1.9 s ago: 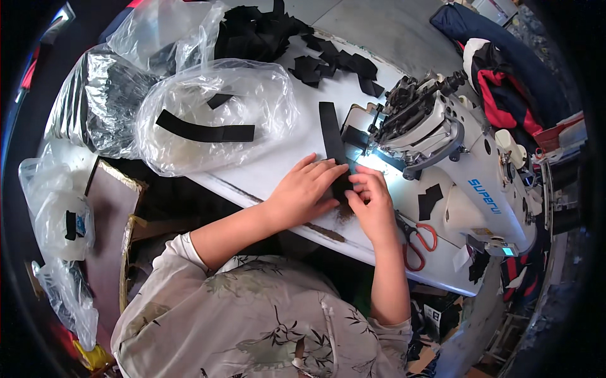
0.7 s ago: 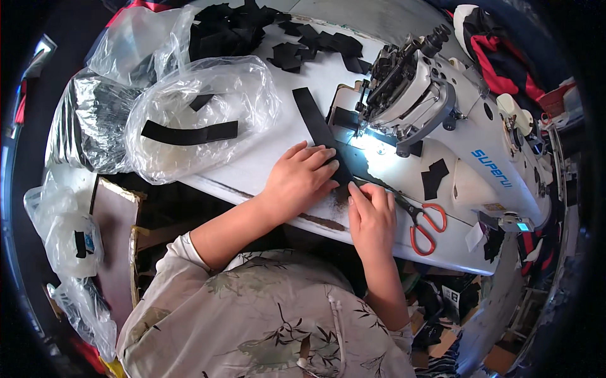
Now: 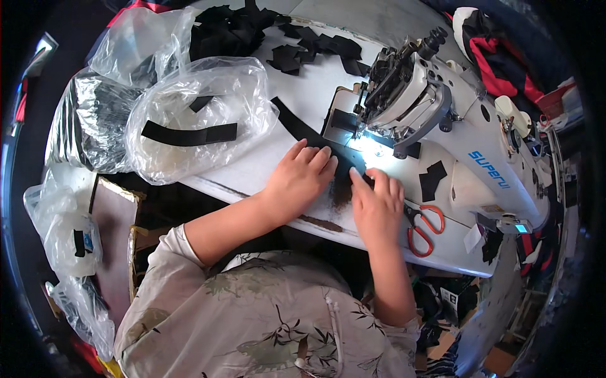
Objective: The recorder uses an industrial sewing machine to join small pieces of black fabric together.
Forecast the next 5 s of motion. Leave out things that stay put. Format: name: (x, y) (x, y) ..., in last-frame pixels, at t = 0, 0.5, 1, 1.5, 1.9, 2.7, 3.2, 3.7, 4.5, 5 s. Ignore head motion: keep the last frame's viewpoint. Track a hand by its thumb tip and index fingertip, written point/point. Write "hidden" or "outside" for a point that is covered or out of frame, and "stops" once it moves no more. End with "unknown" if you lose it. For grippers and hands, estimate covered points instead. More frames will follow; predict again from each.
long black fabric strip: (317, 140) (284, 133) (292, 117) (293, 115) (293, 111) (293, 109) (293, 107) (292, 112) (330, 166) (339, 154)
left hand: (320, 178)/(330, 162) (332, 160)/(336, 154) (338, 147)/(347, 138) (336, 146)/(346, 141) (335, 141)/(346, 137) (333, 140)/(347, 134) (334, 136)/(350, 128) (333, 142)/(347, 127) (326, 154)/(344, 148) (323, 145)/(350, 137)
right hand: (359, 189)/(355, 172) (359, 166)/(361, 154) (360, 155)/(362, 143) (362, 156)/(361, 145) (360, 157)/(359, 145) (358, 161)/(358, 147) (359, 162)/(359, 147) (359, 162)/(360, 147) (345, 184)/(346, 177) (351, 182)/(347, 170)

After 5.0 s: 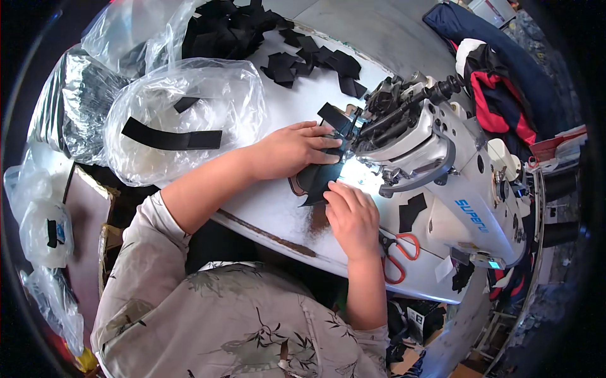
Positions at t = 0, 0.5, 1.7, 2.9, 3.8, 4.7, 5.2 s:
long black fabric strip: (322, 177) (326, 175) (335, 117) (303, 116) (303, 116) (278, 163) (280, 179)
red-handled scissors: (393, 249) (393, 249) (393, 249) (393, 249) (393, 249) (387, 246) (352, 266)
left hand: (306, 164)/(335, 159) (312, 159)/(338, 152) (316, 158)/(335, 149) (304, 179)/(329, 166) (312, 167)/(333, 154) (274, 219)/(276, 211) (278, 241)/(293, 232)
right hand: (330, 205)/(328, 194) (336, 206)/(333, 190) (345, 191)/(357, 172) (335, 195)/(340, 176) (334, 195)/(341, 176) (392, 257)/(394, 249) (354, 277)/(364, 255)

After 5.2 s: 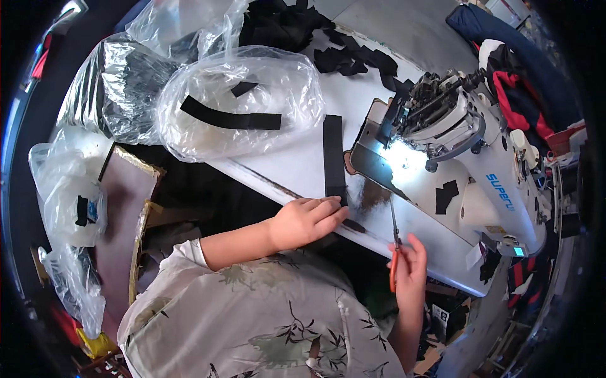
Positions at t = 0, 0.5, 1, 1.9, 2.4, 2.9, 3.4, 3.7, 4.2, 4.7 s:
long black fabric strip: (334, 161) (333, 165) (334, 180) (325, 168) (329, 172) (318, 173) (253, 112) stops
red-handled scissors: (396, 246) (348, 240) (354, 232) (356, 252) (353, 251) (378, 243) (424, 235) (457, 246) stops
left hand: (329, 220)/(345, 210) (327, 225)/(341, 212) (318, 180)/(322, 168) (337, 194)/(340, 181) (340, 200)/(342, 181) (328, 194)/(327, 174) (230, 120)/(238, 123) (217, 117)/(226, 125) (291, 48)/(286, 42) (366, 171)/(355, 160)
right hand: (395, 258)/(404, 238) (346, 240)/(344, 224) (347, 239)/(353, 222) (337, 262)/(352, 225) (336, 257)/(350, 228) (356, 251)/(371, 225) (414, 247)/(433, 226) (451, 256)/(468, 240) (451, 255)/(462, 245) (452, 254)/(461, 243)

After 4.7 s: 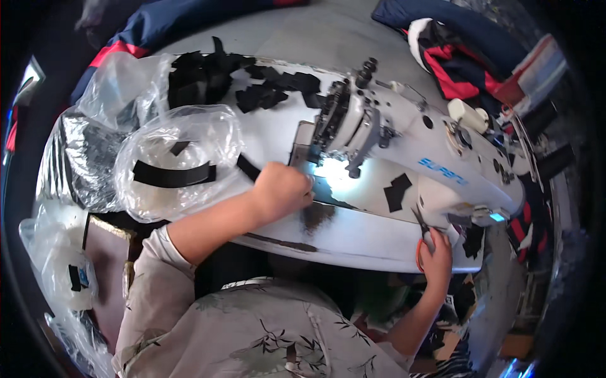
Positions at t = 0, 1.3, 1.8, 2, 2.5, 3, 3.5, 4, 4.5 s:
long black fabric strip: (250, 168) (282, 193) (285, 192) (284, 192) (269, 187) (268, 187) (269, 188) (257, 170) (264, 159)
small black fabric patch: hidden (393, 194) (404, 200) (374, 203) (321, 194) (323, 193) (324, 193) (316, 175) (318, 170)
small black fabric piece: (397, 192) (384, 186) (368, 186) stops
left hand: (307, 193)/(293, 185) (343, 232)/(358, 200) (364, 238)/(372, 209) (325, 226)/(334, 207) (308, 206)/(310, 192) (308, 205)/(312, 194) (303, 206)/(311, 195) (305, 185)/(307, 169) (309, 177)/(308, 163)
right hand: (426, 243)/(433, 230) (402, 199)/(405, 195) (413, 206)/(412, 197) (384, 202)/(380, 192) (327, 190)/(333, 185) (333, 207)/(333, 198) (333, 205)/(333, 197) (324, 189)/(324, 182) (325, 183)/(325, 176)

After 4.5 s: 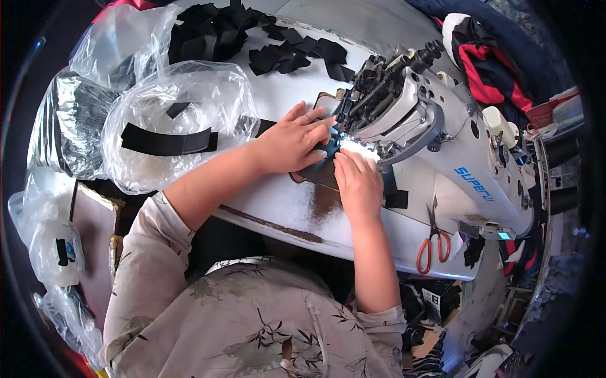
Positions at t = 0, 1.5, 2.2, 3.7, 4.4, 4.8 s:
long black fabric strip: (270, 128) (281, 116) (271, 123) (320, 180) (324, 160) (328, 158)
small black fabric patch: (330, 148) (329, 131) (329, 130) hidden hidden hidden
left hand: (319, 155)/(321, 138) (310, 149)/(325, 135) (308, 150)/(322, 137) (310, 158)/(326, 149) (312, 147)/(330, 140) (317, 145)/(330, 139)
right hand: (337, 164)/(338, 156) (336, 169)/(339, 155) (335, 169)/(338, 155) (312, 229)/(320, 207) (317, 205)/(322, 184) (343, 196)/(336, 184)

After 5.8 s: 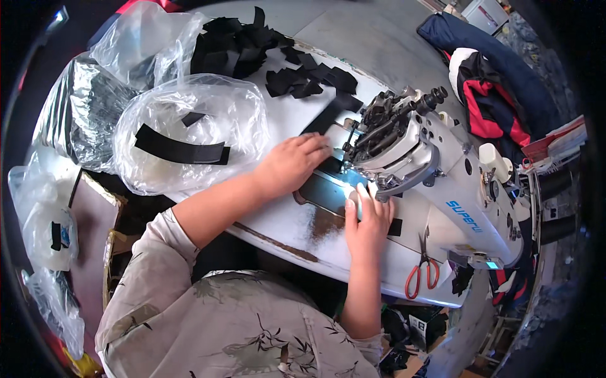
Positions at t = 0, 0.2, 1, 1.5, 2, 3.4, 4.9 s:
long black fabric strip: (322, 121) (286, 119) (299, 186) (301, 214) (290, 269) (179, 134) (179, 134)
left hand: (314, 168)/(327, 156) (295, 177)/(303, 158) (266, 167)/(267, 176) (282, 195)/(285, 202) (273, 294)/(306, 251) (319, 177)/(329, 168) (312, 196)/(331, 189)
right hand: (350, 204)/(360, 188) (371, 225)/(382, 210) (422, 268)/(427, 264) (384, 255)/(393, 245) (280, 250)/(278, 230) (340, 198)/(352, 185) (338, 201)/(342, 189)

